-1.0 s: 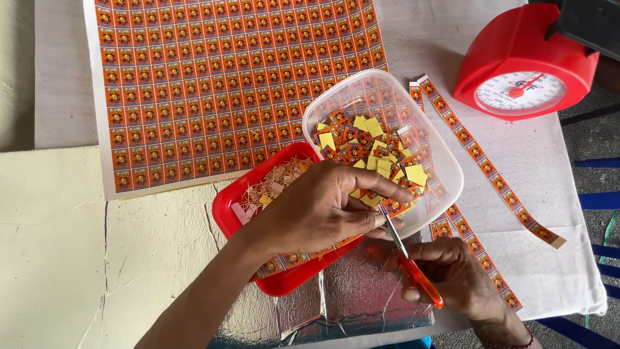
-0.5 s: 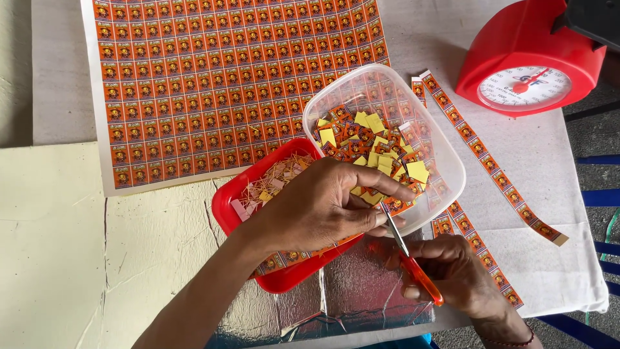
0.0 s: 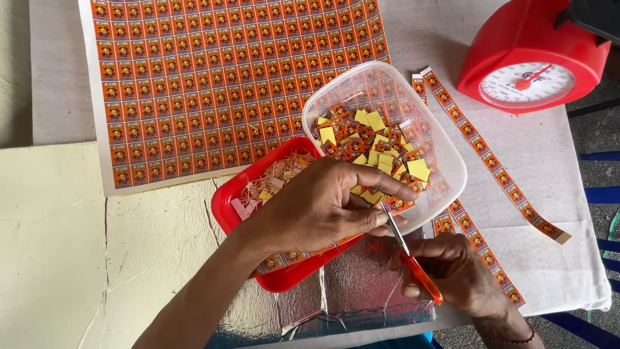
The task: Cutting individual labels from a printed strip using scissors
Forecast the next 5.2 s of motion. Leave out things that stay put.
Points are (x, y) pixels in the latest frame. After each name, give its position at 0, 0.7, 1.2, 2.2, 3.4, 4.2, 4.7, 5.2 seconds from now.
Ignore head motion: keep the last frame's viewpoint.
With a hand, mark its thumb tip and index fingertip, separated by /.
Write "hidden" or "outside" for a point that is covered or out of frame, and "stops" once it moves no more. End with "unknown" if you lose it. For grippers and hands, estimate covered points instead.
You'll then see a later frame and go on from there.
red-handled scissors: (410, 262) (412, 262) (413, 263) (413, 265) (448, 248) (468, 224) (442, 205) (414, 247)
orange printed label strip: (315, 250) (317, 251) (319, 254) (321, 257) (313, 256) (253, 295) (246, 270) (318, 205)
left hand: (379, 219)/(413, 205) (391, 229)/(419, 206) (389, 231)/(421, 211) (389, 234)/(425, 216) (389, 209)/(418, 181) (459, 293)/(451, 230) (443, 265)/(436, 220) (318, 215)/(348, 177)
right hand: (404, 293)/(391, 268) (405, 292)/(393, 271) (405, 291)/(389, 266) (405, 296)/(396, 276) (424, 273)/(422, 249) (425, 239)/(448, 219) (464, 249)/(423, 200) (418, 287)/(391, 241)

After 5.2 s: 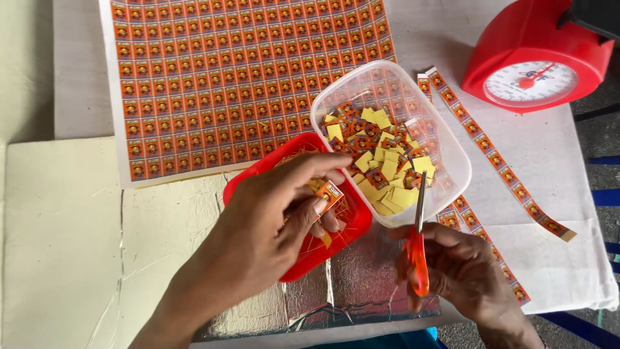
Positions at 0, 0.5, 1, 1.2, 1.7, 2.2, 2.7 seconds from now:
red-handled scissors: (417, 240) (386, 278) (407, 268) (392, 284) (378, 283) stops
orange printed label strip: (324, 196) (317, 216) (261, 243) (256, 254) (253, 266) stops
left hand: (323, 206)/(353, 169) (323, 228)/(344, 207) (338, 229)/(353, 220) (333, 247)/(344, 238) (329, 252)/(341, 243) stops
right hand: (420, 279)/(394, 236) (385, 308)/(369, 283) (397, 303)/(385, 278) (390, 303)/(373, 294) (376, 319)/(361, 294) (375, 316)/(362, 294) (375, 312)/(364, 295)

